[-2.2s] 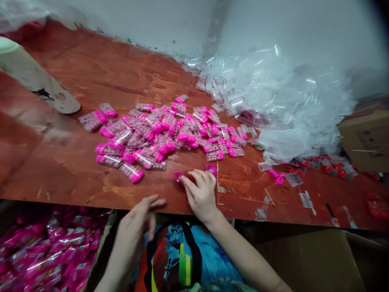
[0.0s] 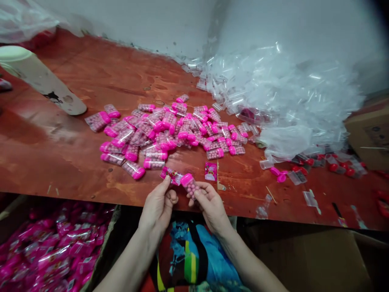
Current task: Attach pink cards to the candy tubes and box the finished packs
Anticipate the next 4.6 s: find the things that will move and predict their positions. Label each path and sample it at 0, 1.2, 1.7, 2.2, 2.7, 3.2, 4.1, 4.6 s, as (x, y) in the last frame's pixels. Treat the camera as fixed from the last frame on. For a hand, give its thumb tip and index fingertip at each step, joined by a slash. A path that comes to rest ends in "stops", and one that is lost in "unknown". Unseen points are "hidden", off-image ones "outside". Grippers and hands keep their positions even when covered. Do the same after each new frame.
pink printed card sleeve: (172, 175) (187, 184) (157, 197) hidden hidden hidden hidden hidden
candy tube with pink cap: (190, 187) (191, 189) (161, 202) hidden hidden hidden hidden hidden
pink printed card sleeve: (210, 171) (210, 171) (210, 171) (210, 171) (210, 171) (209, 172) (190, 181) (181, 177)
candy tube with pink cap: (154, 163) (154, 163) (154, 163) (149, 163) (216, 176) (240, 180) (206, 179) (206, 181)
left hand: (173, 176)/(171, 184) (190, 187)/(195, 191) (158, 203)/(155, 190) (115, 224)/(118, 220) (194, 181)/(198, 179) (203, 177)/(208, 173) (195, 182)/(190, 193) (180, 175)/(177, 181)
right hand: (195, 190)/(194, 186) (195, 193)/(194, 186) (170, 209)/(172, 193) (155, 170)/(153, 159) (220, 177)/(216, 176) (230, 180)/(232, 179) (196, 181)/(199, 175) (205, 181)/(197, 172)

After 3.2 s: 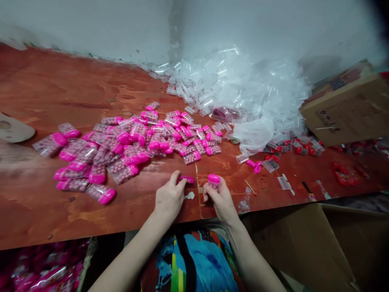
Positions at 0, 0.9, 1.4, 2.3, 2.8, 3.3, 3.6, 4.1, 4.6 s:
pink printed card sleeve: (187, 179) (166, 194) (157, 191) (164, 188) (164, 182) (161, 181) (159, 181) (165, 182) (169, 185)
candy tube with pink cap: (213, 183) (182, 188) (184, 189) (178, 198) (179, 192) (174, 192) (171, 191) (172, 197) (173, 190)
left hand: (181, 186)/(187, 180) (169, 195)/(166, 208) (152, 190)/(151, 198) (156, 188)/(160, 198) (168, 187)/(168, 200) (169, 194)/(171, 202) (163, 187)/(166, 198) (166, 193)/(172, 204) (166, 192)/(170, 206)
right hand: (206, 185)/(209, 183) (169, 194)/(175, 186) (179, 192)/(173, 182) (168, 206)/(172, 185) (172, 202)/(172, 180) (165, 206)/(164, 181) (165, 203)/(170, 178) (169, 196)/(168, 182) (170, 200)/(170, 184)

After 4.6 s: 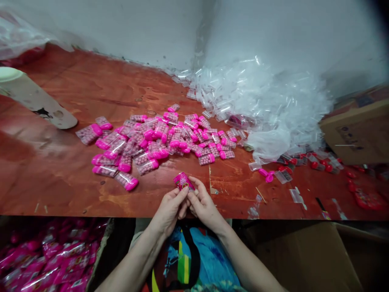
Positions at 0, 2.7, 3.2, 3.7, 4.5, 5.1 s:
pink printed card sleeve: (184, 182) (214, 180) stops
candy tube with pink cap: (187, 187) (214, 181) stops
stack of pink card sleeves: hidden (238, 117) (267, 120) (216, 185) (181, 193) (186, 203)
right hand: (189, 193)/(188, 179) (236, 121)/(238, 117) (271, 107)/(268, 107) (226, 163)/(217, 166) (187, 195)/(188, 199) (234, 169)/(232, 171)

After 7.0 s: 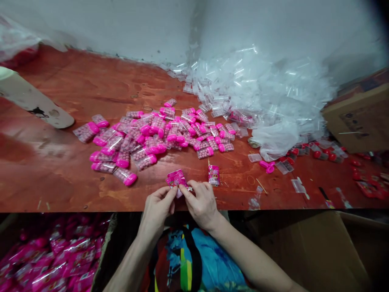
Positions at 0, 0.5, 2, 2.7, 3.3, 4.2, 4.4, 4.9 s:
candy tube with pink cap: (205, 152) (205, 152) (205, 152) (205, 152) (204, 150) (189, 191) (191, 187) (187, 189)
left hand: (178, 188)/(178, 195) (187, 184)/(185, 193) (188, 178)/(190, 186) (190, 178)/(186, 188) (170, 174)/(169, 183) (168, 174)/(168, 179) (168, 175)/(170, 183) (180, 180)/(182, 189)
right hand: (188, 195)/(180, 185) (186, 181)/(188, 182) (190, 180)/(189, 185) (191, 175)/(191, 183) (199, 149)/(209, 145) (187, 191)/(188, 178) (189, 189)/(190, 177) (186, 194)/(186, 180)

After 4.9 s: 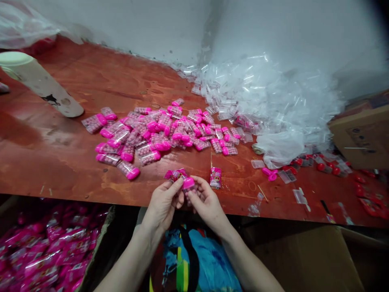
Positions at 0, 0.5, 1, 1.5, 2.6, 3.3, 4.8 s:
pink printed card sleeve: (216, 177) (216, 177) (216, 177) (216, 177) (216, 177) (216, 177) (216, 186)
candy tube with pink cap: (216, 178) (216, 178) (216, 178) (216, 178) (216, 178) (216, 178) (217, 187)
stack of pink card sleeves: (174, 176) (178, 176) (178, 177) (178, 177) (177, 175) (178, 178) (181, 184)
candy tube with pink cap: (190, 188) (193, 187) (196, 188) (193, 188) (195, 192) (196, 194) (186, 204)
left hand: (184, 178)/(184, 188) (191, 181)/(193, 189) (192, 181)/(194, 193) (193, 185)/(191, 195) (190, 182)/(191, 197) (195, 187)/(194, 197) (197, 199)/(200, 198)
right hand: (188, 193)/(189, 179) (191, 192)/(191, 176) (192, 195)/(192, 181) (188, 197)/(189, 184) (198, 197)/(193, 183) (191, 200)/(192, 181) (207, 192)/(215, 175)

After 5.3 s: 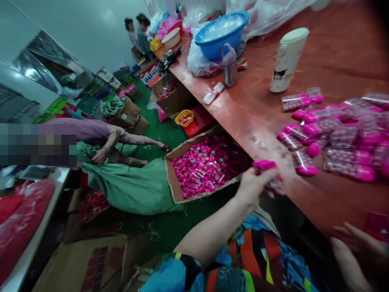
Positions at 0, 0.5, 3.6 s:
left hand: (277, 170)/(275, 172) (270, 161)/(262, 156) unknown

